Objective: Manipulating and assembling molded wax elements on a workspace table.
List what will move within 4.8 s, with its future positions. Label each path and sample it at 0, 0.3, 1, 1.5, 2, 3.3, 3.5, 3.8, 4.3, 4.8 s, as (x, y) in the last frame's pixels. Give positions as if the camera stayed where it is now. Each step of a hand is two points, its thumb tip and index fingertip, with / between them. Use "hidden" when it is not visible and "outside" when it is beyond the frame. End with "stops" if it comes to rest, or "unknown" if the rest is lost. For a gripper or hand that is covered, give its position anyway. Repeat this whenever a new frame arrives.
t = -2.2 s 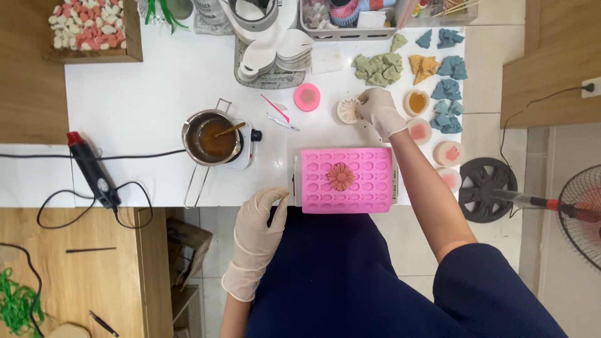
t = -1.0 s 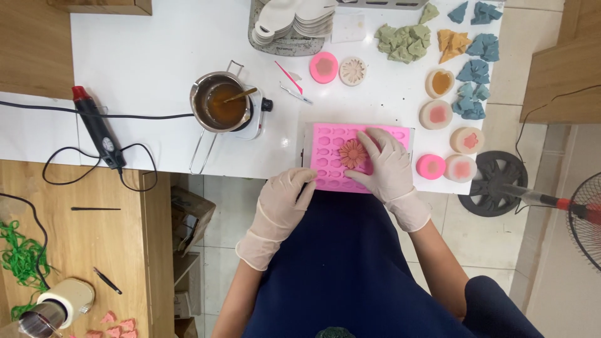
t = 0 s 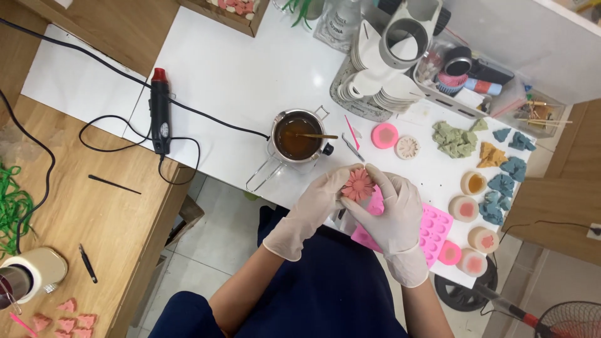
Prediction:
pink wax daisy flower: (358, 185) (266, 102) (188, 26) (195, 19) (189, 27) stops
left hand: (343, 169)/(361, 168) (265, 102)/(278, 97) (191, 27)/(188, 22) (202, 29)/(190, 32) (233, 35)/(238, 26) (481, 287)/(483, 270) (466, 283)/(465, 266) (476, 286)/(476, 267) (485, 294)/(485, 275) (493, 305)/(494, 287)
right hand: (346, 203)/(369, 167) (307, 166)/(329, 118) (324, 145)/(344, 110) (320, 134)/(340, 101) (341, 141)/(356, 121) (456, 226)/(466, 223) (454, 222)/(466, 214) (463, 232)/(471, 229) (473, 247)/(485, 244) (460, 271)/(470, 275)

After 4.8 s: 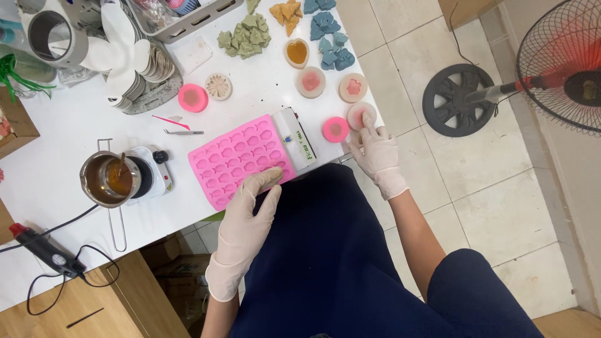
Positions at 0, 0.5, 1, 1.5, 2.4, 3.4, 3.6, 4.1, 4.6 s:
larger round pink silicone mold: (193, 98) (193, 98) (193, 98) (193, 98) (199, 99) (223, 137) (233, 144) (222, 153) (194, 151)
pink layered wax flower: hidden hidden hidden hidden hidden hidden hidden (216, 156) (186, 154)
left hand: (279, 191)/(278, 171) (278, 196)/(278, 176) (268, 196)/(266, 177) (204, 126)/(191, 110) (211, 107)/(183, 92) (214, 129)/(215, 113) (215, 134)/(219, 118) (195, 148)/(200, 144) (157, 146)/(166, 144)
right hand: (351, 148)/(362, 143) (349, 148)/(360, 143) (332, 156)/(341, 145) (331, 157)/(341, 143) (343, 164)/(348, 149) (331, 161)/(337, 153) (329, 153)/(325, 150) (234, 143)/(232, 151) (202, 138)/(204, 151)

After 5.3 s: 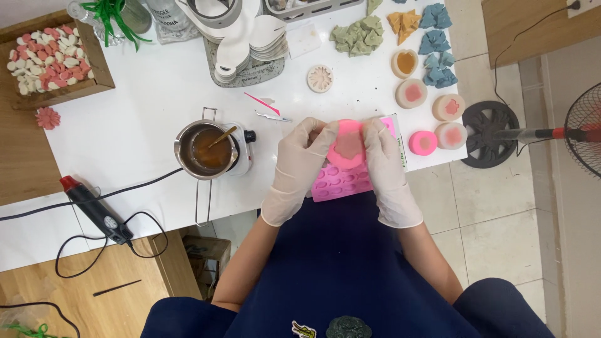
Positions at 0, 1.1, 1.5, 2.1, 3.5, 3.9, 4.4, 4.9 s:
larger round pink silicone mold: (347, 144) (351, 142) (346, 131) (349, 133) (375, 148) (370, 149) (373, 145) (363, 146)
pink layered wax flower: (347, 145) (350, 146) (343, 132) (346, 136) (372, 150) (367, 151) (370, 146) hidden
left hand: (336, 128)/(334, 137) (345, 128)/(337, 138) (325, 117)/(330, 133) (328, 114)/(333, 128) (360, 130)/(358, 143) (364, 133)/(360, 140) (348, 128)/(351, 137) (345, 152)/(354, 140)
right hand: (362, 130)/(355, 139) (353, 129)/(343, 127) (355, 124)/(347, 115) (355, 129)/(348, 119) (384, 139)/(373, 130) (380, 145)/(376, 138) (386, 141)/(373, 132) (369, 179)/(380, 151)

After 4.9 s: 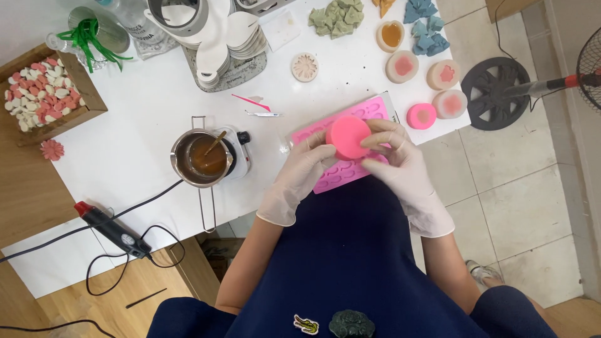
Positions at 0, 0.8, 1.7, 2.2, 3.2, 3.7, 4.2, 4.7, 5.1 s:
larger round pink silicone mold: (348, 137) (347, 151) (345, 146) (346, 144) (340, 143) (342, 144) (344, 144) (343, 159) (341, 152)
left hand: (333, 145)/(341, 131) (340, 156)/(340, 147) (339, 152)/(328, 146) (338, 152)/(326, 149) (331, 147)/(321, 135) (331, 151)/(325, 138) (340, 153)/(327, 143) (340, 163)/(332, 146) (335, 155)/(325, 147)
right hand: (358, 170)/(365, 140) (357, 151)/(354, 138) (355, 145)/(358, 135) (354, 145)/(360, 132) (350, 144)/(352, 136) (349, 146)/(359, 138) (354, 148)/(360, 134) (353, 160)/(354, 139) (353, 155)/(355, 146)

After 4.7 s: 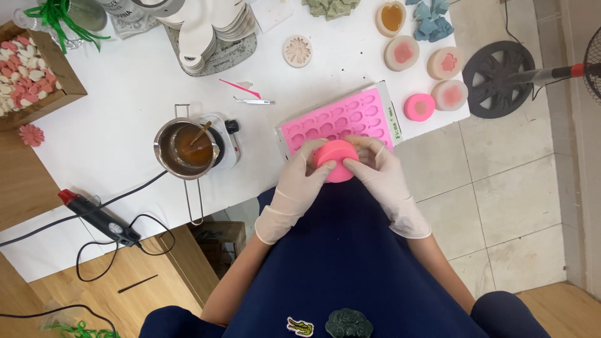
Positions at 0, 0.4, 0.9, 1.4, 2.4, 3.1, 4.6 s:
larger round pink silicone mold: (336, 160) (334, 150) (332, 154) (336, 153) (321, 164) (324, 152) (329, 143)
pink layered wax flower: hidden hidden hidden hidden (325, 164) (333, 158) (330, 144)
left hand: (333, 164)/(324, 145) (328, 155)/(317, 144) (328, 154)/(316, 130) (322, 158)/(323, 142) (307, 162)/(318, 147) (311, 156)/(316, 143) (303, 136)/(315, 123)
right hand: (346, 161)/(349, 137) (346, 154)/(350, 143) (341, 150)/(343, 137) (343, 154)/(346, 140) (318, 201)/(322, 179) (323, 173)/(340, 138) (347, 144)/(343, 126)

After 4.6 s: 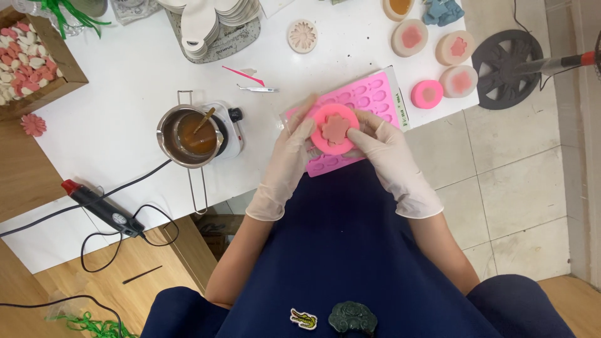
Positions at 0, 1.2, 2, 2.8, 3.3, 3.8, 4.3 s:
larger round pink silicone mold: (334, 129) (341, 129) (351, 123) (375, 120) (387, 108) (375, 109) (378, 107)
pink layered wax flower: (335, 130) (334, 138) (340, 135) (318, 133) (321, 143) (299, 127) (302, 127)
left hand: (308, 120)/(320, 108) (323, 140)/(327, 112) (342, 140)/(325, 105) (295, 115)/(332, 109) (334, 152)/(313, 101) (317, 146)/(306, 105) (313, 144)/(302, 103)
right hand: (353, 130)/(349, 111) (354, 138)/(357, 113) (358, 138)/(362, 115) (387, 125)/(391, 107) (401, 112)/(407, 91) (383, 115)/(390, 87) (328, 147)/(340, 139)

